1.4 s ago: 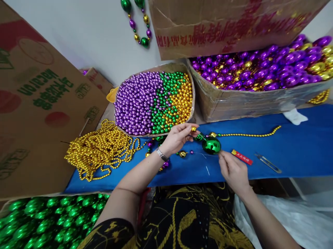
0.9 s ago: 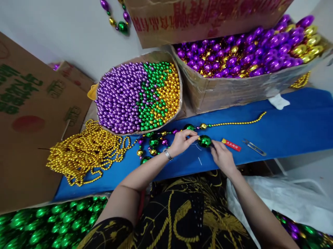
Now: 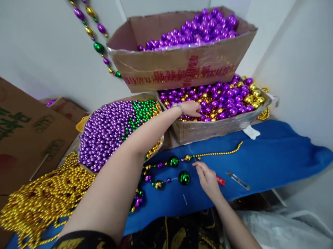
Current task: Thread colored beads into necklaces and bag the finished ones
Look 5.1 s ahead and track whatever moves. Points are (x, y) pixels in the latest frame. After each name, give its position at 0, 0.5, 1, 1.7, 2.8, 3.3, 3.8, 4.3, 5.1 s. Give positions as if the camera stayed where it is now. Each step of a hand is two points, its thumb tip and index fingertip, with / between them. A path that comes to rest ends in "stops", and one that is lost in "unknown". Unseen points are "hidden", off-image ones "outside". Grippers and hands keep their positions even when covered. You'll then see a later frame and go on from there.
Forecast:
large green bead: (184, 178) (184, 178) (184, 178) (181, 178) (161, 192) stops
long threading needle: (191, 154) (195, 150) (169, 185) (143, 170) (168, 197) (158, 179) (165, 191) (167, 190) (169, 182)
large purple bead: hidden hidden (158, 172) (151, 179) (162, 191) (165, 193) stops
left hand: (201, 112)/(199, 110) (202, 99)/(199, 98) (163, 185)/(168, 179) (147, 178)/(154, 172) (163, 198)/(168, 191) (158, 189)/(166, 184) (164, 197)/(172, 200) (164, 198)/(174, 193) (169, 191)/(177, 184)
right hand: (199, 163)/(193, 163) (203, 166)/(199, 163) (175, 186)/(175, 183) (174, 177)/(175, 176) (182, 177)/(183, 176) (174, 187)/(173, 186) (170, 189)/(169, 188) (171, 188)/(169, 187) (175, 183)/(170, 178)

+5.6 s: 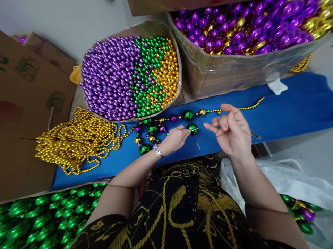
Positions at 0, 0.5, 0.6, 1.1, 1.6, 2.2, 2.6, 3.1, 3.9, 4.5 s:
long threading needle: (194, 130) (190, 129) (190, 127) (194, 135) (196, 125) (237, 108) (293, 93) (275, 93) (202, 123) (201, 123)
small gold bead: (219, 112) (219, 112) (219, 112) (219, 112) (219, 112) (219, 112) (219, 112) (209, 111) (186, 110) (186, 111)
left hand: (190, 133)/(192, 134) (183, 125)/(185, 122) (183, 126)/(185, 125) (185, 133)/(188, 132) (186, 125)/(188, 123) (198, 131)/(203, 123) (190, 129)/(193, 120) (218, 113)/(219, 115) (186, 111)/(189, 107) (185, 111)/(188, 108)
right hand: (229, 114)/(217, 106) (203, 125)/(206, 128) (202, 126)/(204, 129) (198, 130)/(198, 131) (201, 126)/(200, 126) (227, 122)/(228, 126) (259, 113)/(261, 119) (255, 120)/(252, 121) (215, 136)/(210, 129) (217, 135)/(213, 129)

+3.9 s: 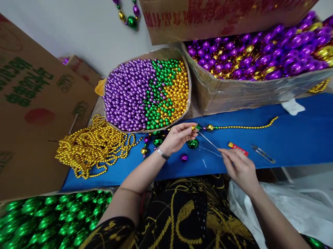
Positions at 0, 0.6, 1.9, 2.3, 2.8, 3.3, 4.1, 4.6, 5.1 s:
long threading needle: (209, 141) (208, 141) (198, 147) (201, 146) (197, 148) (198, 146) (189, 136) (195, 129) (196, 131)
small gold bead: (194, 128) (193, 129) (209, 155) (212, 154) (209, 154) (205, 150) (201, 146) (207, 141) (208, 143)
large purple bead: (184, 158) (184, 158) (180, 136) (177, 135) (180, 139) (184, 140) (193, 139) (201, 135) (202, 137)
small green bead: hidden hidden hidden hidden hidden hidden hidden (175, 104) (184, 121)
left hand: (194, 130)/(197, 125) (193, 129)/(196, 126) (176, 134)/(180, 129) (181, 139)/(179, 128) (185, 146)/(182, 134) (191, 149)/(185, 133) (192, 141)/(189, 126) (174, 104)/(176, 103) (183, 121)/(186, 116)
right hand: (223, 157)/(217, 149) (225, 156)/(220, 149) (214, 161)/(211, 157) (217, 159)/(213, 155) (215, 160)/(211, 156) (213, 154)/(208, 151) (207, 150)/(203, 147) (210, 146)/(208, 144) (212, 148)/(210, 145)

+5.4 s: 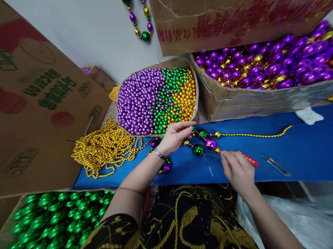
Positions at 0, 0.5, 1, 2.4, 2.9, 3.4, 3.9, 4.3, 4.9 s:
multicolored bead necklace: (174, 154) (174, 154) (174, 154) (231, 144) (221, 146) (232, 161) (207, 181) (196, 185) (183, 204)
long threading needle: (203, 138) (207, 139) (219, 148) hidden hidden hidden hidden hidden hidden
large purple bead: (211, 145) (214, 146) (216, 153) (208, 148) stops
small green bead: (193, 129) (199, 130) hidden (211, 151) (211, 151) (211, 151) (211, 151) hidden hidden
left hand: (193, 129)/(195, 123) (198, 130)/(201, 125) (222, 147)/(224, 145) (249, 135)/(243, 137) (240, 119)/(234, 122) (233, 113)/(227, 115) (239, 129)/(230, 131) (238, 138)/(229, 139) (253, 126)/(242, 132)
right hand: (222, 156)/(220, 152) (227, 157)/(226, 154) (222, 155)/(221, 147) (293, 128)/(286, 124) (286, 127)/(282, 126) (282, 132)/(270, 125) (230, 124)/(220, 118) (227, 120)/(224, 121) unknown

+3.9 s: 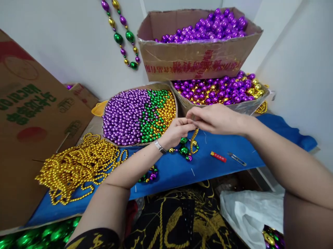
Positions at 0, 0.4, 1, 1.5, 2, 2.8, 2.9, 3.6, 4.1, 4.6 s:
multicolored bead necklace: (180, 151) (173, 150) (166, 154) (161, 156) (176, 155) (175, 155) (174, 155) (172, 155) (172, 151) (169, 151)
large green bead: (184, 151) (184, 151) (184, 151) (184, 153) (184, 154) hidden hidden hidden (184, 148) (182, 144)
large purple bead: (188, 157) (188, 157) (188, 157) (188, 152) (189, 147) hidden hidden hidden (188, 142) (186, 136)
left hand: (199, 127)/(196, 129) (199, 131)/(196, 135) (205, 123)/(201, 129) (200, 150)/(196, 154) (202, 136)/(199, 138) (196, 138)/(203, 141) (195, 137)/(202, 139) (195, 139)/(205, 141) (186, 134)/(185, 135) (177, 118)/(175, 124)
right hand: (194, 124)/(189, 122) (192, 122)/(192, 123) (209, 30)/(196, 67) (212, 16)/(182, 20) (195, 127)/(193, 124) (196, 142)/(191, 146) (196, 138)/(195, 143) (198, 139)/(192, 139) (197, 138)/(196, 142) (212, 114)/(209, 124)

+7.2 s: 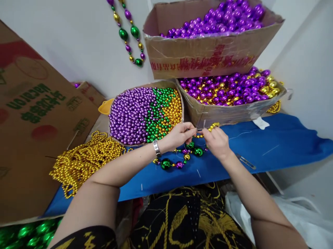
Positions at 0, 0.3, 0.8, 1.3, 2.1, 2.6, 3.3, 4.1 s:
multicolored bead necklace: (188, 152) (188, 150) (185, 150) (183, 145) (181, 147) (183, 147) (181, 148) (183, 150)
large green bead: (192, 129) (193, 131) (191, 131) (188, 142) (186, 137) (186, 134) (184, 132) hidden
large purple bead: hidden hidden (192, 136) (187, 146) (183, 145) (184, 146) (183, 142) hidden
left hand: (199, 129)/(195, 135) (196, 132)/(192, 137) (194, 140)/(192, 144) (189, 153)/(189, 156) (182, 144)/(181, 146) (180, 151)/(185, 145) (173, 147)/(172, 153) (184, 142)/(186, 144)
right hand: (203, 131)/(201, 132) (199, 139)/(196, 135) (199, 145)/(196, 143) (194, 144)/(195, 147) (186, 143)/(186, 146) (185, 147)/(188, 150) (196, 130)/(198, 138) (181, 134)/(181, 134)

